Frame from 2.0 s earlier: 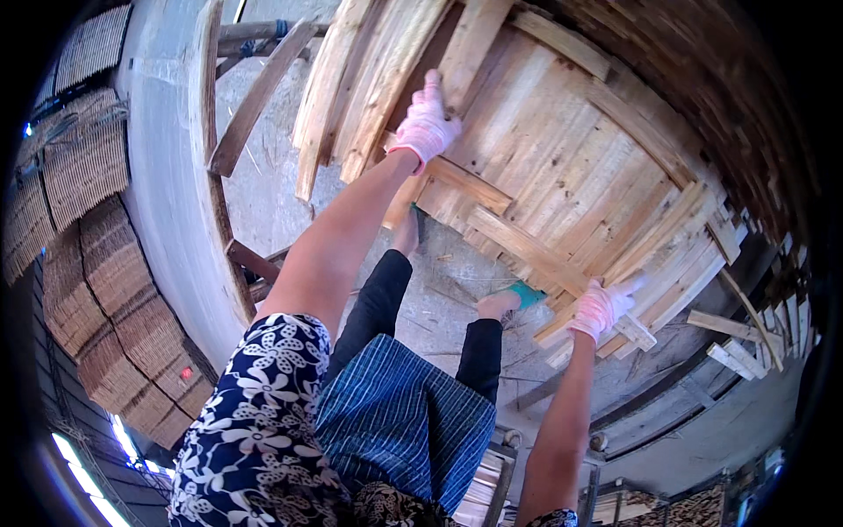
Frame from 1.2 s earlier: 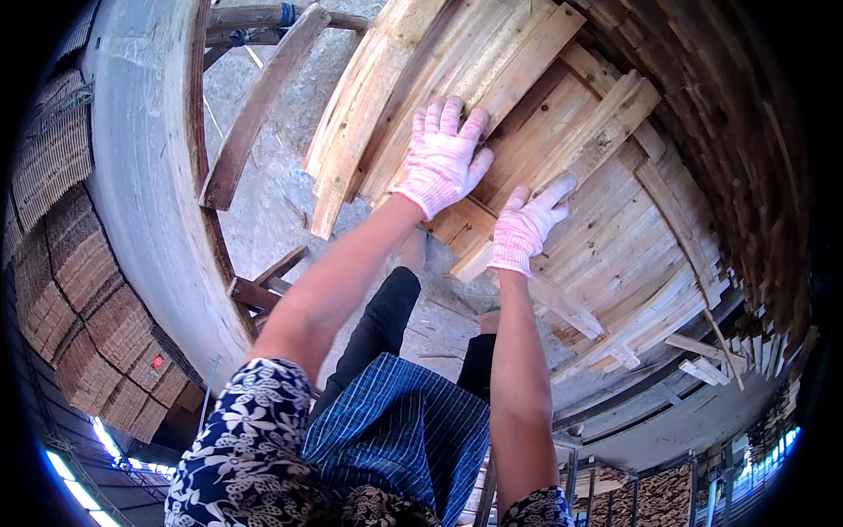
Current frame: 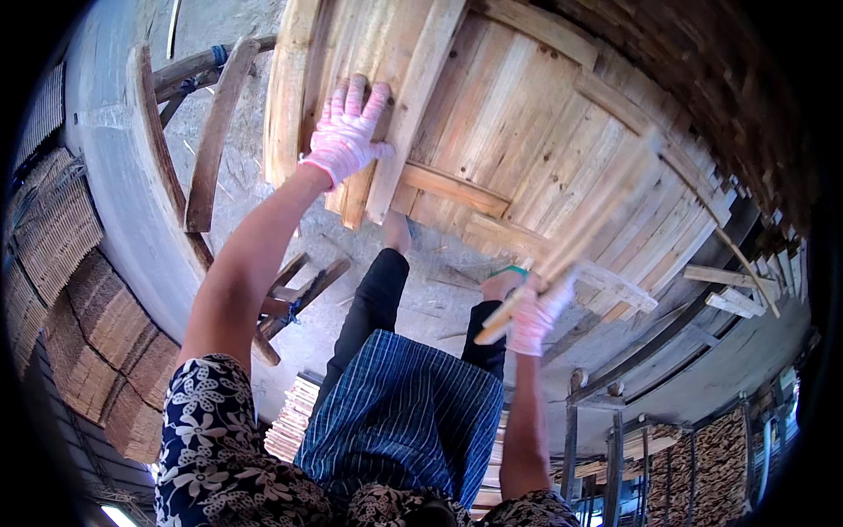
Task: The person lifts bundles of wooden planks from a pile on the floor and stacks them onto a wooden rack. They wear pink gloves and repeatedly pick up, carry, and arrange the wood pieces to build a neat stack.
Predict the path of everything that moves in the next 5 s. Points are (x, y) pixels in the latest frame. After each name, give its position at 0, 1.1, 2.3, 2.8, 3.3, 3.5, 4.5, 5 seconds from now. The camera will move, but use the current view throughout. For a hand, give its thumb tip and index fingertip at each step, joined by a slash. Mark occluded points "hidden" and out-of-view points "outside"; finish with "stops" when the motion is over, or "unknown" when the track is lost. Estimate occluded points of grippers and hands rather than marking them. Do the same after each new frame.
narrow pale wooden plank: (580, 237) (463, 99) hidden hidden hidden hidden hidden hidden
large bundle of pale planks: hidden hidden (752, 276) (744, 274) (779, 315) (793, 282) (773, 279) (754, 317)
left hand: (385, 149)/(383, 85) (365, 142)/(371, 84) (637, 363)/(636, 333) (744, 286)/(748, 262) (788, 321)/(784, 305) unknown
right hand: (534, 275)/(576, 262) (433, 184)/(443, 144) (649, 373)/(653, 362) (733, 267)/(731, 266) (779, 321)/(778, 299) (803, 297)/(794, 284) (770, 303)/(755, 287) (751, 345)/(736, 323)

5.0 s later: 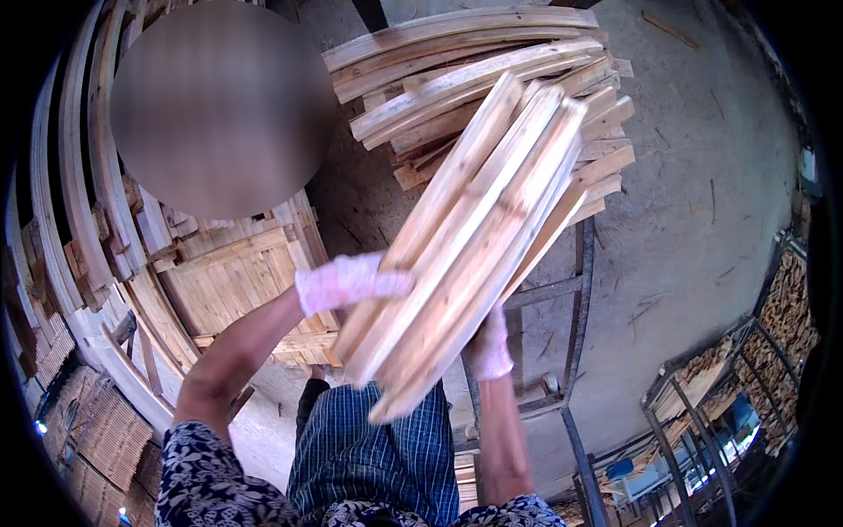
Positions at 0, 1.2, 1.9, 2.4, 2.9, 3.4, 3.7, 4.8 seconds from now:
large bundle of pale planks: (468, 244) (282, 288) (294, 287) (307, 271) (307, 271) (307, 271) (307, 271) (252, 314)
few thin pale planks: hidden hidden (169, 331) (170, 334) (162, 340) (160, 347) stops
pair of pale planks: hidden hidden hidden (280, 301) (229, 319) (230, 295) (221, 297) (199, 307)
left hand: (413, 262)/(421, 244) (264, 328)/(255, 307) (204, 313)/(193, 303) (201, 314)/(184, 306) (202, 318)/(188, 309) (199, 319)/(185, 309) (203, 320)/(189, 311) (243, 318)/(244, 303)
right hand: (504, 282)/(481, 266) (273, 313)/(311, 290) (264, 316)/(298, 295) (270, 318)/(297, 309) (213, 340)/(227, 317) (204, 309)/(220, 285) (200, 312)/(211, 292) (258, 323)/(276, 305)

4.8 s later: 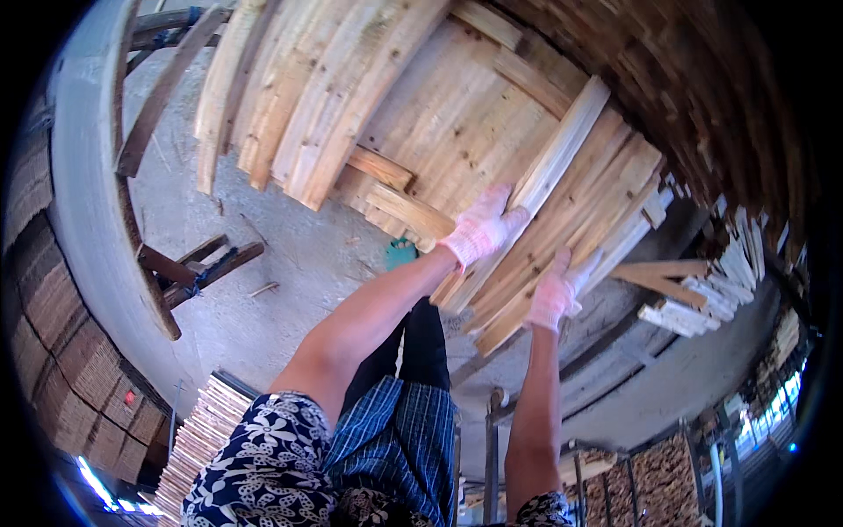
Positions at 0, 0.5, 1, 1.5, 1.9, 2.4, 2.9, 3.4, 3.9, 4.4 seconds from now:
large bundle of pale planks: (566, 231) (557, 198) (557, 198) (569, 226) (570, 243) (580, 221) (580, 221) (563, 235) (480, 154) (478, 145)
pair of pale planks: (527, 191) (430, 119) (409, 126) (391, 113) (391, 113) (391, 113) hidden hidden hidden hidden
single pale wooden plank: hidden hidden hidden (541, 200) (511, 182) (463, 123) (419, 129) (414, 119) (414, 119) hidden
single pale wooden plank: hidden hidden hidden hidden (607, 252) (494, 158) (457, 138) (470, 126) (470, 126) hidden
left hand: (520, 210)/(501, 182) (407, 122)/(395, 104) (360, 138)/(330, 97) (525, 209)/(509, 175) (515, 205)/(496, 160) (452, 151)/(444, 119) (390, 160)/(358, 120) (380, 158)/(348, 114) (377, 160)/(346, 115) (373, 161)/(353, 117)
right hand: (562, 246)/(595, 250) (440, 116)/(474, 115) (413, 114)/(451, 106) (572, 237)/(601, 249) (574, 252)/(599, 257) (474, 153)/(508, 152) (447, 132)/(482, 125) (576, 229)/(594, 241) (481, 163)/(515, 163) (427, 171)/(472, 147)

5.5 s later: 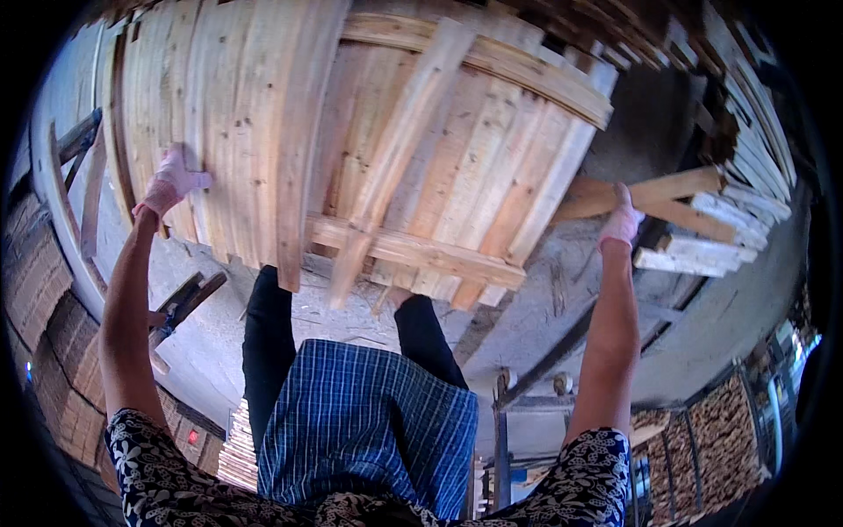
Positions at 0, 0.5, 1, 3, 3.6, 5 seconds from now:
pair of thin tan slats: (639, 198) (607, 258) (364, 189) hidden hidden hidden
wooden spacer slat: hidden hidden hidden (241, 85) (156, 27) (174, 12)
pair of wooden spacer slats: hidden hidden hidden (116, 133) (172, 274) (138, 220)
left hand: (206, 178)/(186, 147) (212, 184)/(202, 147) (232, 179)/(207, 147) (148, 133)/(134, 133) (199, 280)/(211, 276) (176, 242)/(190, 227)
right hand: (621, 185)/(635, 190) (565, 281)/(609, 247) (381, 201)/(444, 177) (259, 127)/(273, 68) (196, 19)/(177, 6) (215, 273)/(197, 232)

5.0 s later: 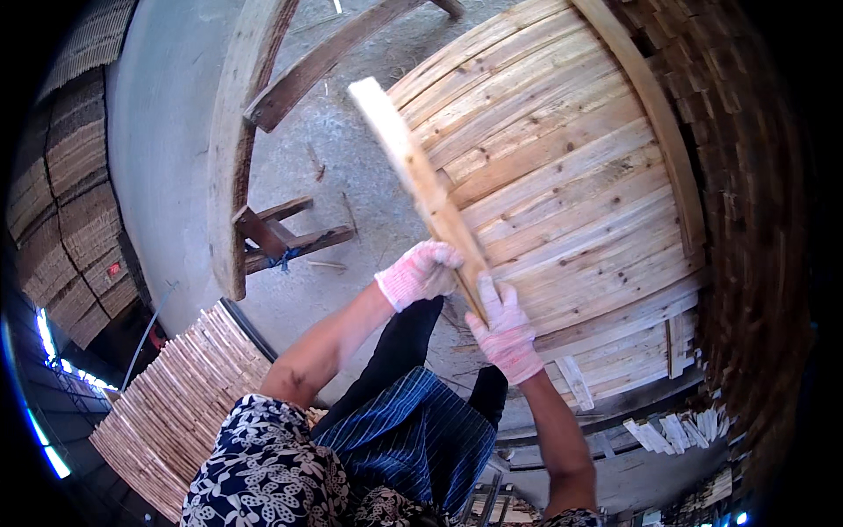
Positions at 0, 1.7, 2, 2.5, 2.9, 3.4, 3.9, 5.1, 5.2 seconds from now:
pair of wooden spacer slats: (424, 191) (466, 179) stops
narrow pale wooden plank: (619, 323) (617, 304) (628, 301) (626, 320) stops
bundle of tan planks: hidden hidden hidden (669, 417) (669, 417) (673, 419) (673, 420) (614, 455) (605, 462)
left hand: (453, 258)/(467, 250) (624, 277)/(649, 258) (628, 279)/(652, 258) (599, 255)/(614, 240) (670, 420)/(680, 409) (679, 420)/(702, 408) (676, 424)/(697, 404) (598, 471)/(615, 434) (589, 475)/(606, 441)
right hand: (473, 318)/(483, 272) (604, 279)/(612, 276) (617, 274)/(620, 261) (599, 411)/(606, 403) (621, 429)/(611, 424) (660, 426)/(654, 412) (667, 432)/(662, 414) (595, 464)/(593, 439) (586, 471)/(585, 448)

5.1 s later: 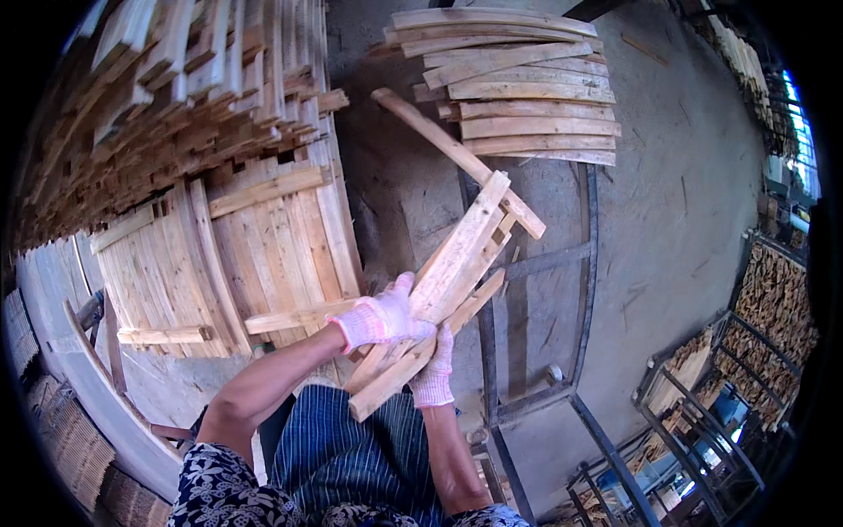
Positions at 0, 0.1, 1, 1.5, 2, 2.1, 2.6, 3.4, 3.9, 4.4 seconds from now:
bundle of tan planks: (441, 290) (436, 314) (143, 422) (136, 341) (141, 319) (144, 322) (144, 322) (144, 322) (155, 314) (157, 322)
few yellowish planks: hidden hidden hidden hidden (290, 275) (313, 253) (333, 289) (245, 260) stops
single tan wooden plank: hidden hidden hidden hidden hidden (111, 325) (194, 292) (212, 272) (212, 272) (204, 262)
left hand: (434, 334)/(408, 280) (430, 352)/(407, 299) (162, 469)/(158, 423) (165, 364)/(150, 348) (180, 347)/(155, 344) (170, 348)/(149, 346) (266, 369)/(233, 346) (155, 313)/(138, 309) (164, 303)/(140, 305) (179, 328)/(163, 322)
right hand: (450, 326)/(421, 311) (447, 347)/(418, 331) (180, 471)/(198, 448) (169, 372)/(171, 343) (283, 338)/(307, 307) (313, 307)/(336, 277) (323, 329)/(340, 295) (246, 298)/(242, 271) (271, 261)/(284, 236) (244, 292)/(245, 264)

